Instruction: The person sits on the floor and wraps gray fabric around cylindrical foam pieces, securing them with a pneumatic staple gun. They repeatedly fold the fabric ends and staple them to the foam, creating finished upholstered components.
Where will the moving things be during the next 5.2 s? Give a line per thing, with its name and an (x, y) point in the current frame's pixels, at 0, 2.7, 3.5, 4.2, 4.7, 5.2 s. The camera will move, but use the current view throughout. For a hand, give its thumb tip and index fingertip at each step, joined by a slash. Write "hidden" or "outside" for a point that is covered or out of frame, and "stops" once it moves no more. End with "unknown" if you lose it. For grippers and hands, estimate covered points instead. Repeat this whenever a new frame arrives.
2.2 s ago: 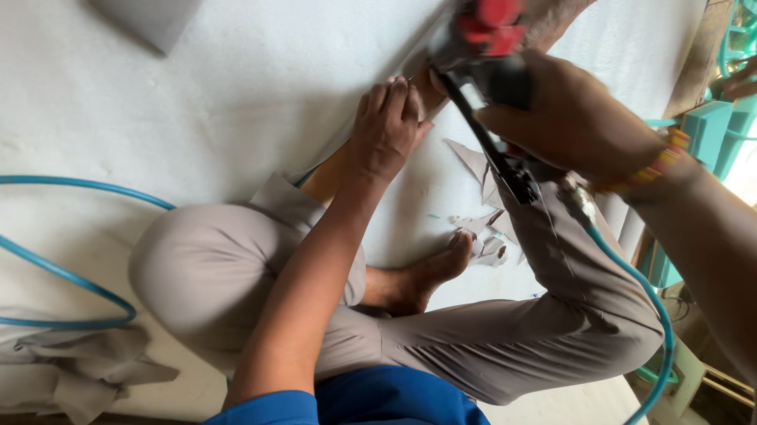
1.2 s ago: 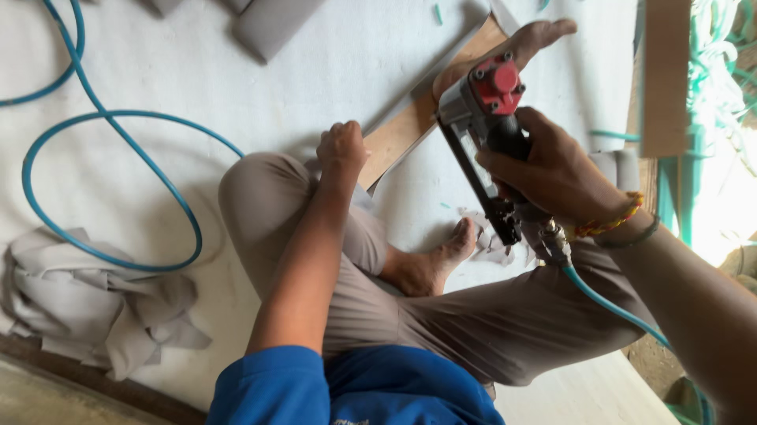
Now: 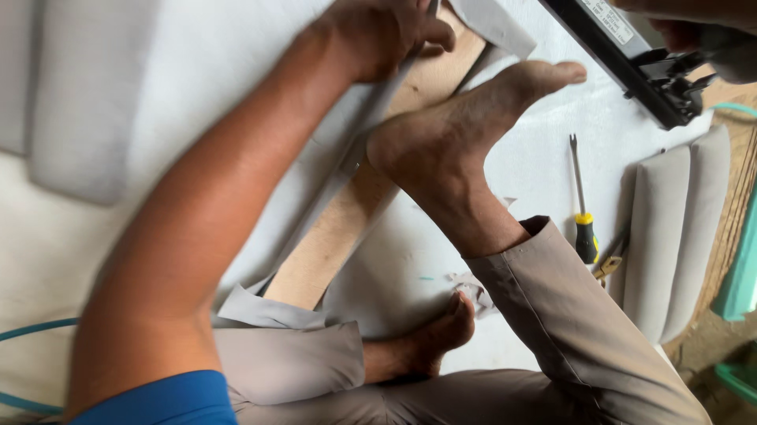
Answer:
red and gray pneumatic staple gun: (662, 47) (576, 112) (362, 222) (371, 235) (364, 217) (348, 181)
padded wooden slat wrapped in gray fabric: (361, 183) (364, 150) (382, 137) (380, 141) (374, 134) (377, 122)
left hand: (431, 40)/(448, 33) (375, 73)/(358, 46) (311, 188)/(300, 156) (305, 177)/(307, 180) (312, 199)/(319, 189) (317, 207)/(311, 201)
right hand: (569, 57)/(577, 56) (537, 181)/(553, 101) (367, 251)/(384, 231) (372, 260)/(378, 229) (362, 253)/(375, 225) (362, 224)/(374, 205)

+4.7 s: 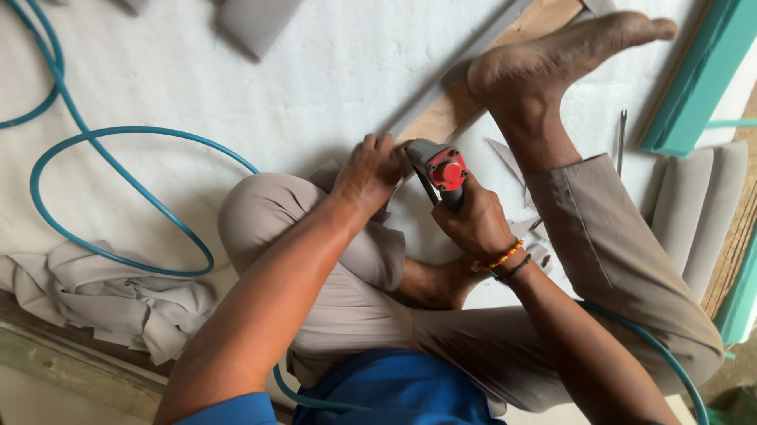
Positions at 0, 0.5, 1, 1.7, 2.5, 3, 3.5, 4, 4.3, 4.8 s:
red and gray pneumatic staple gun: (442, 175) (433, 138) (475, 127) (491, 132) (487, 119) (513, 120) (494, 158) (600, 152) outside (663, 261)
padded wooden slat wrapped in gray fabric: (450, 106) (455, 94) (437, 107) (440, 112) (439, 104) (451, 105) (450, 109) (451, 104) (455, 91) (469, 61)
left hand: (387, 165)/(394, 157) (392, 172)/(387, 166) (388, 173)/(384, 168) (405, 187)/(408, 193) (445, 147)/(442, 156) (447, 139)/(435, 141) (440, 131)/(428, 117) (428, 126)/(417, 109) (417, 131)/(397, 100) (452, 112)/(427, 48)
right hand: (440, 207)/(451, 184) (445, 176)/(456, 161) (475, 166)/(486, 123) (495, 172)/(513, 145) (491, 162)/(510, 141) (510, 166)/(526, 149) (493, 192)/(507, 182) (570, 190)/(598, 129) outside (631, 243)/(652, 237)

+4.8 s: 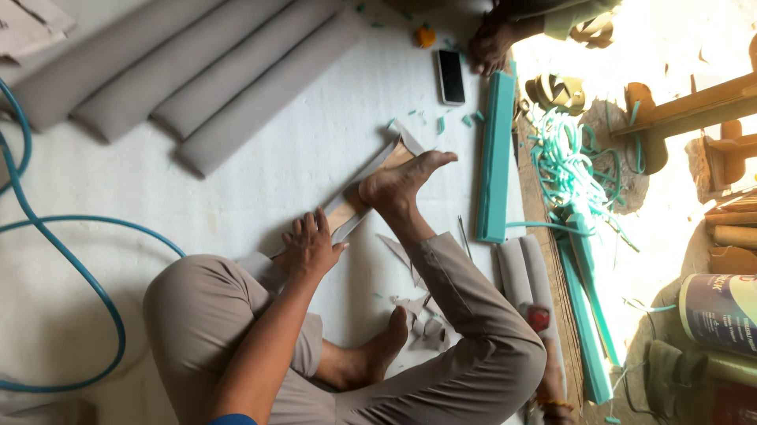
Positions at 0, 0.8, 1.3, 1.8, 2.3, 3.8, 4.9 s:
red and gray pneumatic staple gun: (539, 325) (519, 360) (506, 383) (538, 418) stops
padded wooden slat wrapped in gray fabric: (345, 210) (348, 190) (344, 173) (398, 200) (404, 187) outside (569, 379)
left hand: (345, 246)/(316, 208) (337, 239)/(311, 198) (331, 219)/(303, 184) (370, 231)/(340, 211) (400, 262)/(359, 216) (330, 383)/(370, 340) (373, 399)/(409, 336)
right hand: (517, 320)/(530, 312) (491, 315)/(500, 306) (480, 392)/(482, 381) (578, 374)/(575, 363) (540, 340)/(537, 328) outside outside

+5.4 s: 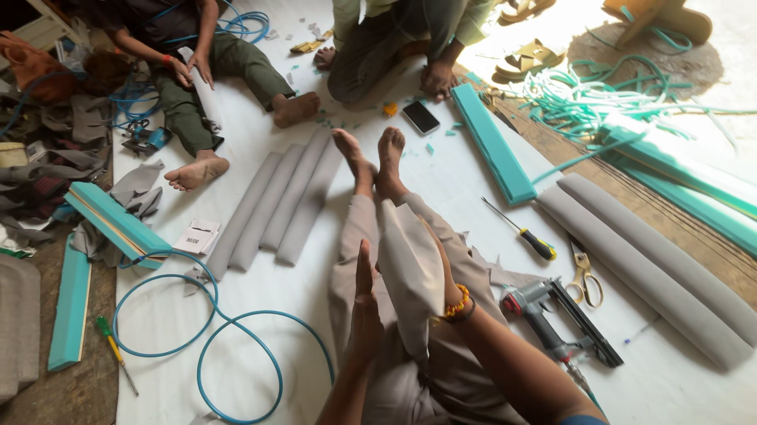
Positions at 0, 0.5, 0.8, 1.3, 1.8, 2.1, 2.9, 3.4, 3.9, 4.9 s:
padded wooden slat wrapped in gray fabric: (412, 277) (372, 263) (331, 275) (325, 267) (313, 264) (318, 276) (323, 273) (322, 258) (318, 254) (358, 266)
left hand: (372, 296)/(365, 250) (332, 251)/(355, 220) (295, 253)/(301, 218) (289, 266)/(283, 223) (279, 265)/(308, 229) (295, 255)/(318, 223) (302, 258)/(315, 234) (303, 265)/(296, 232) (322, 260)/(294, 228) (374, 275)/(339, 237)
right hand: (412, 221)/(394, 215) (378, 224)/(363, 230) (336, 234)/(339, 248) (328, 233)/(331, 248) (321, 299)/(333, 267) (331, 271)/(340, 245) (359, 231)/(362, 246) (340, 208)/(345, 229) (323, 196)/(332, 217) (344, 179)/(339, 191)

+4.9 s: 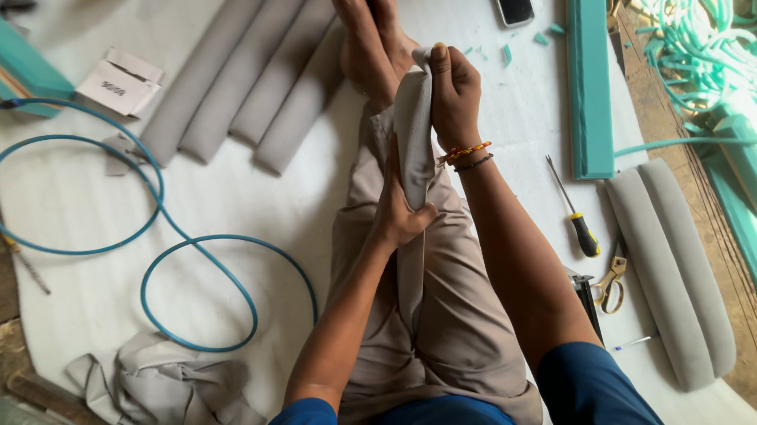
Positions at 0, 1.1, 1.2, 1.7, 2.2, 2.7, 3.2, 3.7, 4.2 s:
padded wooden slat wrapped in gray fabric: (414, 195) (405, 181) (406, 181) (411, 191) (417, 199) (415, 209) (413, 210) (406, 214) (409, 202)
left hand: (428, 209)/(396, 143) (397, 158)/(368, 110) (397, 153)/(364, 107) (395, 125)/(381, 81) (394, 121)/(395, 82) (384, 121)/(400, 100) (380, 125)/(398, 114) (371, 127)/(384, 108) (416, 165)/(379, 82)
right hand: (438, 56)/(417, 67) (385, 77)/(380, 102) (381, 80)/(380, 106) (407, 80)/(399, 95) (421, 131)/(424, 128) (419, 105)/(407, 124) (439, 132)/(424, 142) (399, 110)/(388, 127) (422, 68)/(395, 86)

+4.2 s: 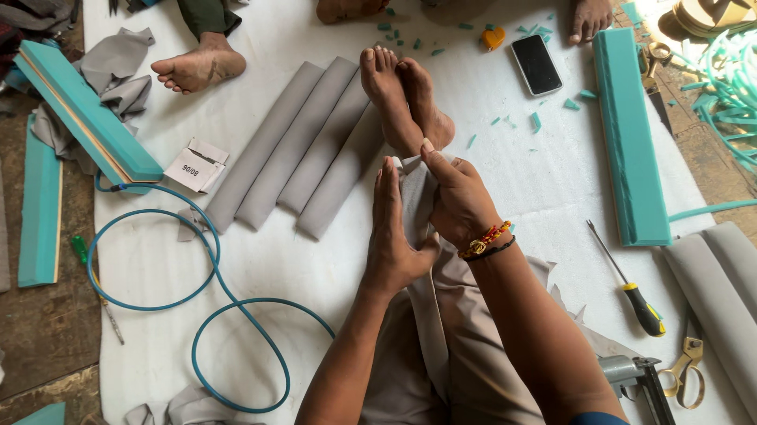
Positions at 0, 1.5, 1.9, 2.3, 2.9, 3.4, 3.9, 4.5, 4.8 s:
red and gray pneumatic staple gun: (633, 387) (633, 387) (633, 387) (633, 387) (654, 416) (507, 198) (464, 199) (575, 265) (596, 303)
padded wooden slat wrapped in gray fabric: (422, 272) (418, 278) (417, 275) (401, 269) (416, 279) (403, 275) (404, 280) (419, 256) (415, 253)
left hand: (432, 233)/(386, 165) (424, 231)/(384, 165) (404, 188)/(376, 169) (390, 195)/(362, 172) (405, 205)/(377, 179) (393, 206)/(363, 178) (391, 212)/(362, 181) (429, 194)/(374, 159) (424, 210)/(360, 170)
right hand: (431, 145)/(407, 161) (404, 194)/(406, 195) (408, 195)/(408, 196) (495, 266)/(507, 270) outside (507, 242)/(503, 221) (473, 235)/(471, 226) (563, 300)/(581, 275) (577, 324)/(594, 306)

